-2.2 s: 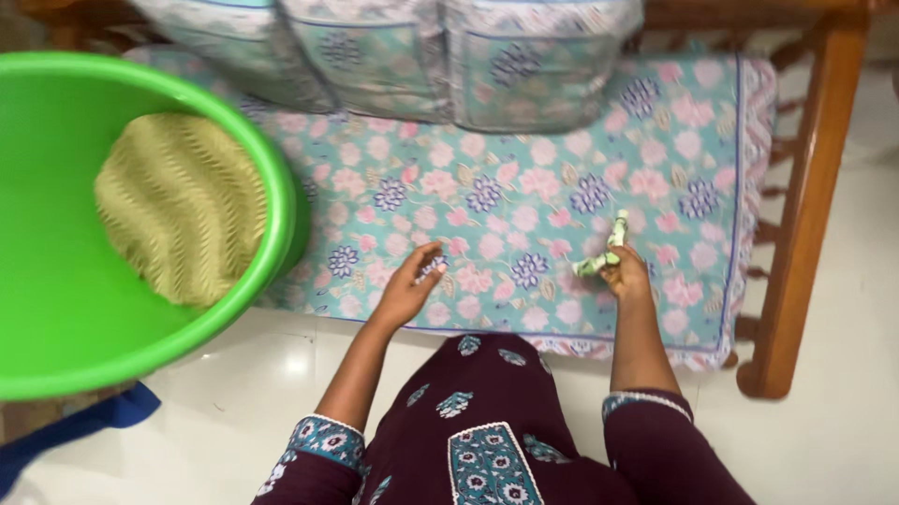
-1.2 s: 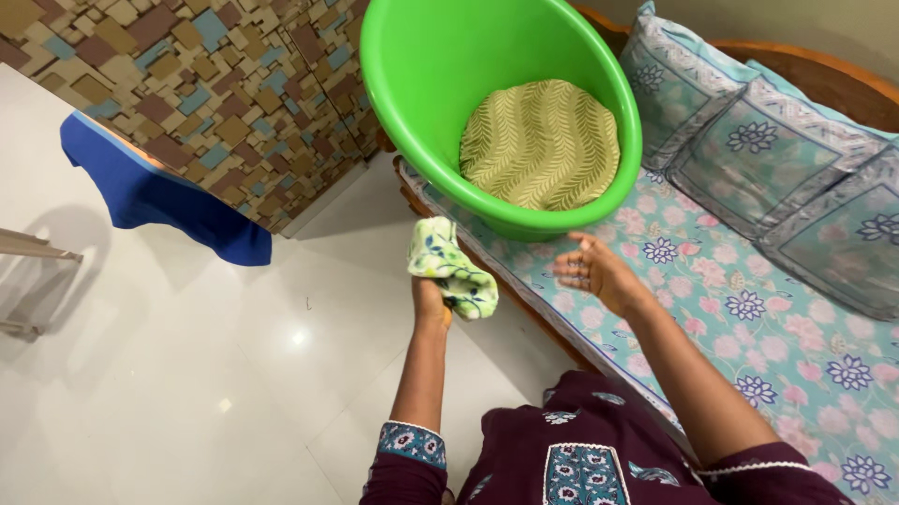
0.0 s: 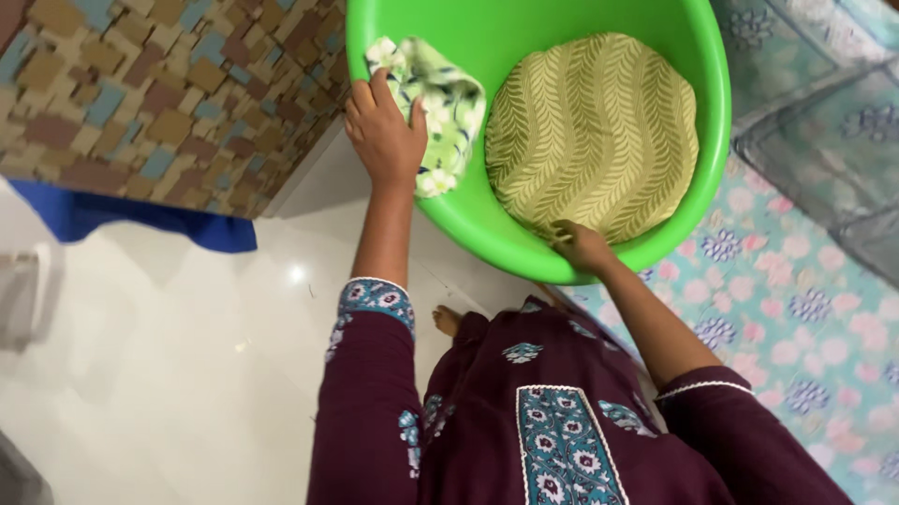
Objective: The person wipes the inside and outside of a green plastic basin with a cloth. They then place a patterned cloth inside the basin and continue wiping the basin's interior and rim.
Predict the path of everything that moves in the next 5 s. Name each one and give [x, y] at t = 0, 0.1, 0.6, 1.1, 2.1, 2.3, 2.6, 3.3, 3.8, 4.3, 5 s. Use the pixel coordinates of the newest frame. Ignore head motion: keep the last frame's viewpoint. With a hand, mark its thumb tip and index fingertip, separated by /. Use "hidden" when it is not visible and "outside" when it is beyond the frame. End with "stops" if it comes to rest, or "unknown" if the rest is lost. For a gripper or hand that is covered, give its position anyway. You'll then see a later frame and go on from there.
white and green floral cloth: [438, 115] [423, 105] [423, 117] [422, 121] [435, 124] [430, 120] [432, 127] [423, 125] [430, 141] [431, 154] [418, 108]
green plastic basin: [538, 112] [539, 105] [528, 110] [528, 116] [538, 111] [534, 108] [537, 101] [572, 109] [569, 128] [570, 119] [593, 97]
round olive leaf-patterned cushion: [591, 137] [591, 137] [588, 130] [585, 134] [594, 135] [592, 129] [592, 151] [611, 154] stops
left hand: [418, 96]/[381, 70] [415, 96]/[391, 68] [407, 103]/[393, 81] [399, 106]/[387, 85] [407, 114]/[396, 93] [405, 114]/[394, 95] [406, 113]/[394, 94] [402, 104]/[385, 81] [405, 103]/[396, 87] [408, 107]/[405, 98] [353, 53]/[364, 33]
right hand: [552, 245]/[555, 225] [557, 236]/[560, 223] [530, 209]/[524, 193] [517, 221]/[518, 224] [501, 198]/[497, 189] [504, 200]/[489, 173] [509, 214]/[495, 191] outside unknown

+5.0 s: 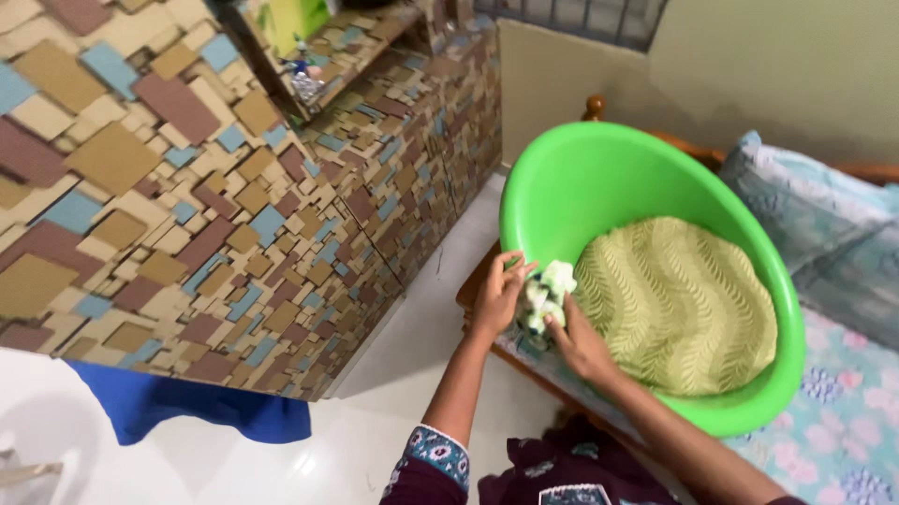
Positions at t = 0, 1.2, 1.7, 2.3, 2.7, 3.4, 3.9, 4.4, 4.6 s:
white and green floral cloth: [545, 297] [505, 139] [551, 289] [548, 255] [593, 360] [546, 269] [687, 411] [649, 322] [637, 289]
green plastic basin: [649, 276] [604, 48] [541, 59] [593, 123] [663, 175] [692, 223] [716, 224] [761, 228] [761, 228]
left hand: [521, 269]/[519, 254] [488, 194]/[469, 158] [511, 212]/[516, 189] [534, 235]/[534, 213] [576, 218]/[570, 201] [577, 223]/[569, 203] [576, 221]/[570, 207] [655, 330]/[640, 313] [653, 253]/[642, 232]
right hand: [547, 318]/[569, 293] [509, 152]/[518, 136] [547, 290]/[559, 289] [529, 260]/[533, 250] [600, 370]/[603, 370] [533, 299]/[555, 274] [685, 421]/[704, 414] [631, 334]/[657, 328] [671, 317]/[721, 304]

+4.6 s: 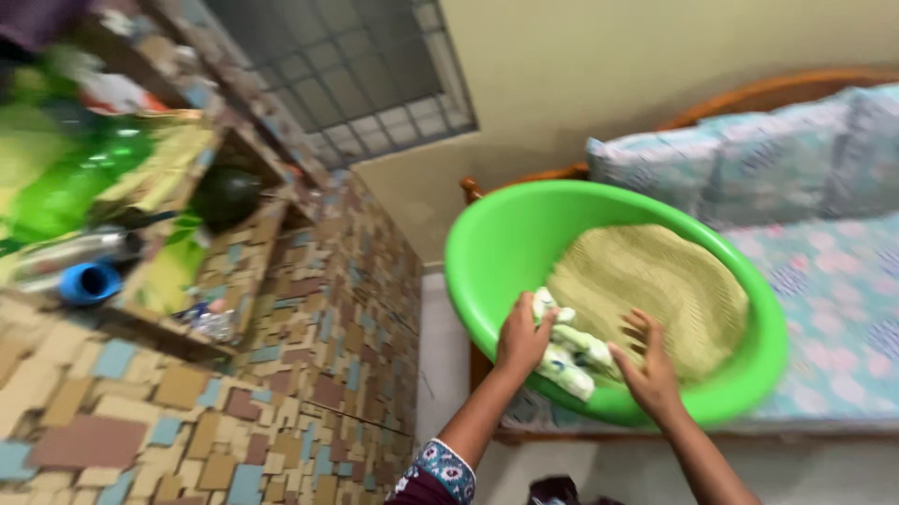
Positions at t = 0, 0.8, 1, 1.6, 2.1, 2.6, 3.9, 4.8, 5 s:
white and green floral cloth: [569, 351] [484, 288] [494, 310] [488, 304] [607, 362] [575, 376] [626, 406] [502, 312] [528, 328]
green plastic basin: [615, 302] [619, 298] [612, 305] [623, 308] [610, 301] [610, 301] [580, 320] [570, 313] [568, 300]
left hand: [556, 313]/[535, 301] [468, 258]/[448, 247] [486, 283]/[479, 276] [488, 310]/[481, 289] [587, 359]/[596, 343] [522, 306]/[512, 273] [474, 361]/[445, 334] [441, 367]/[411, 344] [439, 366]/[409, 343]
right hand: [610, 352]/[633, 314] [618, 343]/[634, 314] [619, 351]/[634, 324] [603, 365]/[604, 363] [619, 354]/[621, 351] [598, 380]/[599, 366] [565, 405]/[582, 390] [496, 337]/[499, 318] [523, 354]/[527, 335]

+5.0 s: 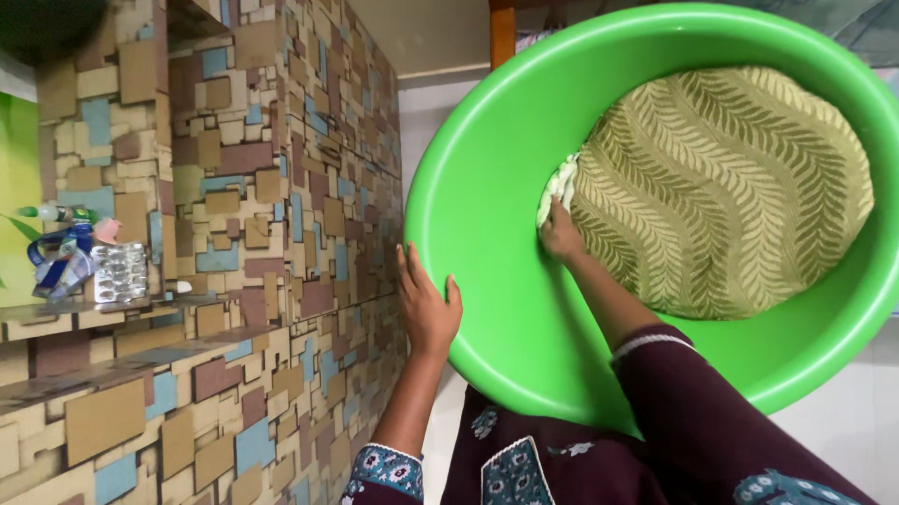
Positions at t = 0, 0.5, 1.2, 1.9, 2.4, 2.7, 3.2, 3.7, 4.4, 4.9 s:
white and green floral cloth: [559, 189] [552, 188] [552, 233] [555, 98] [523, 72] [627, 47] [408, 206] [550, 116] [463, 210] [548, 277]
green plastic basin: [660, 217] [648, 214] [632, 210] [628, 215] [615, 208] [607, 196] [619, 207] [601, 195] [641, 255] [630, 276]
left hand: [448, 275]/[406, 242] [450, 274]/[408, 239] [447, 274]/[404, 240] [450, 276]/[408, 240] [449, 275]/[406, 238] [449, 269]/[406, 230] [452, 275]/[405, 244] [443, 268]/[409, 232] [408, 285]/[403, 257] [398, 290]/[402, 261]
right hand: [546, 223]/[555, 196] [545, 212]/[548, 181] [535, 247]/[531, 221] [521, 124]/[534, 95] [507, 94]/[510, 65] [607, 30]/[626, 13] [414, 245]/[397, 237] [521, 144]/[536, 128] [442, 249]/[449, 228] [535, 301]/[533, 278]

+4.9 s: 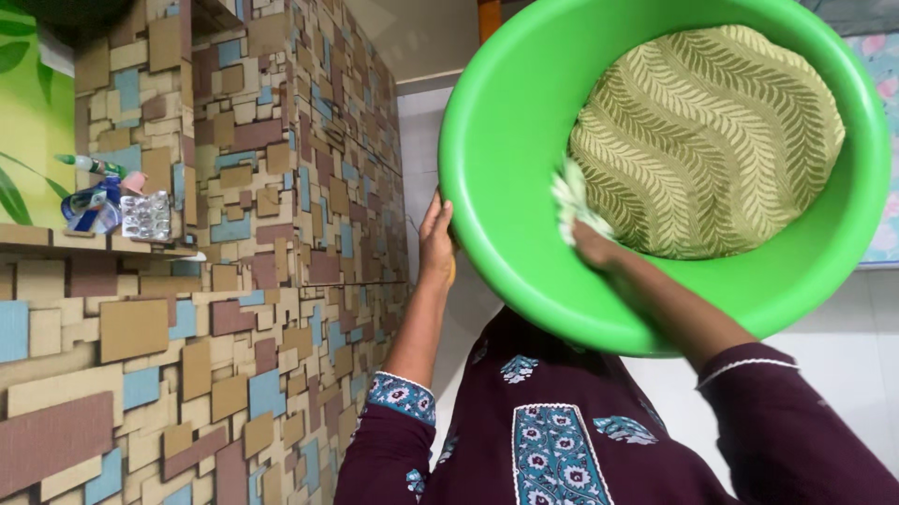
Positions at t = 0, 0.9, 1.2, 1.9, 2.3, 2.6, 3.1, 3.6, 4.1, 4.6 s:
white and green floral cloth: [576, 206] [564, 302] [692, 302] [792, 276] [748, 285] [673, 273] [639, 290] [704, 286] [643, 296] [770, 250]
green plastic basin: [663, 166] [659, 150] [661, 133] [677, 156] [721, 163] [671, 140] [632, 143] [606, 161] [588, 164] [583, 162]
left hand: [449, 201]/[448, 182] [446, 174]/[447, 151] [445, 159]/[448, 141] [474, 153]/[444, 143] [686, 308]/[713, 273] [575, 253]/[603, 237] [591, 316]/[596, 276] [559, 314]/[570, 271] [590, 342]/[590, 295] [597, 346]/[608, 308]
right hand: [566, 227]/[560, 211] [590, 367]/[570, 349] [690, 338]/[701, 310] [762, 302]/[773, 283] [736, 292]/[726, 285] [691, 314]/[690, 282] [640, 307]/[640, 286] [731, 308]/[720, 291] [651, 341]/[648, 323] [749, 293]/[751, 278]

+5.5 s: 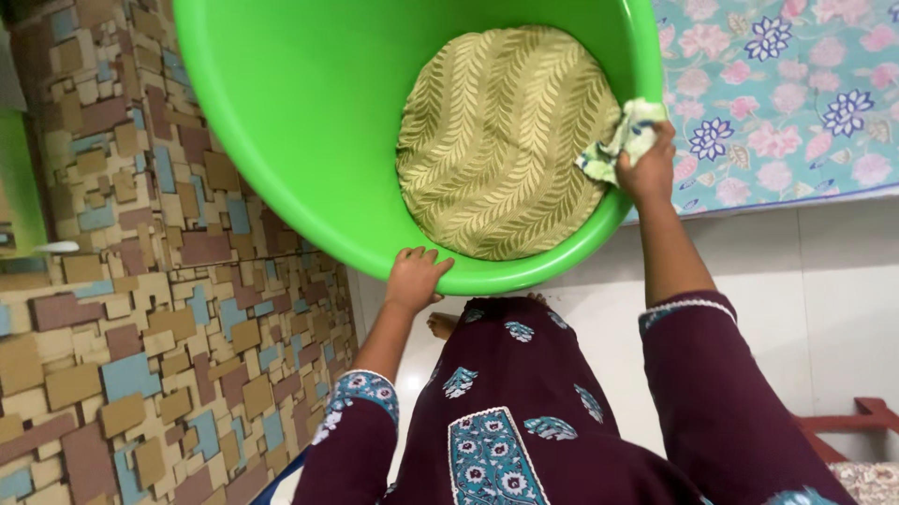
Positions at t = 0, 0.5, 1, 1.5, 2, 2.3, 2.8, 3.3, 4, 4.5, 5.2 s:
white and green floral cloth: [624, 140] [546, 243] [581, 191] [562, 240] [618, 127] [576, 209] [581, 208] [589, 194] [601, 184] [597, 202] [571, 220]
green plastic basin: [421, 112] [412, 115] [407, 119] [389, 106] [382, 102] [371, 90] [370, 83] [368, 75] [376, 85] [372, 85] [365, 82]
left hand: [436, 298]/[449, 260] [360, 272]/[362, 232] [426, 309]/[396, 256] stops
right hand: [621, 158]/[660, 125] [532, 257]/[550, 235] [595, 212]/[575, 195] [542, 270]/[563, 243] [611, 155]/[615, 146] [558, 248]/[559, 230] [565, 242]/[572, 231] [577, 218]/[579, 214] [570, 221]/[577, 206] [588, 229]/[588, 211] [575, 242]/[571, 225]

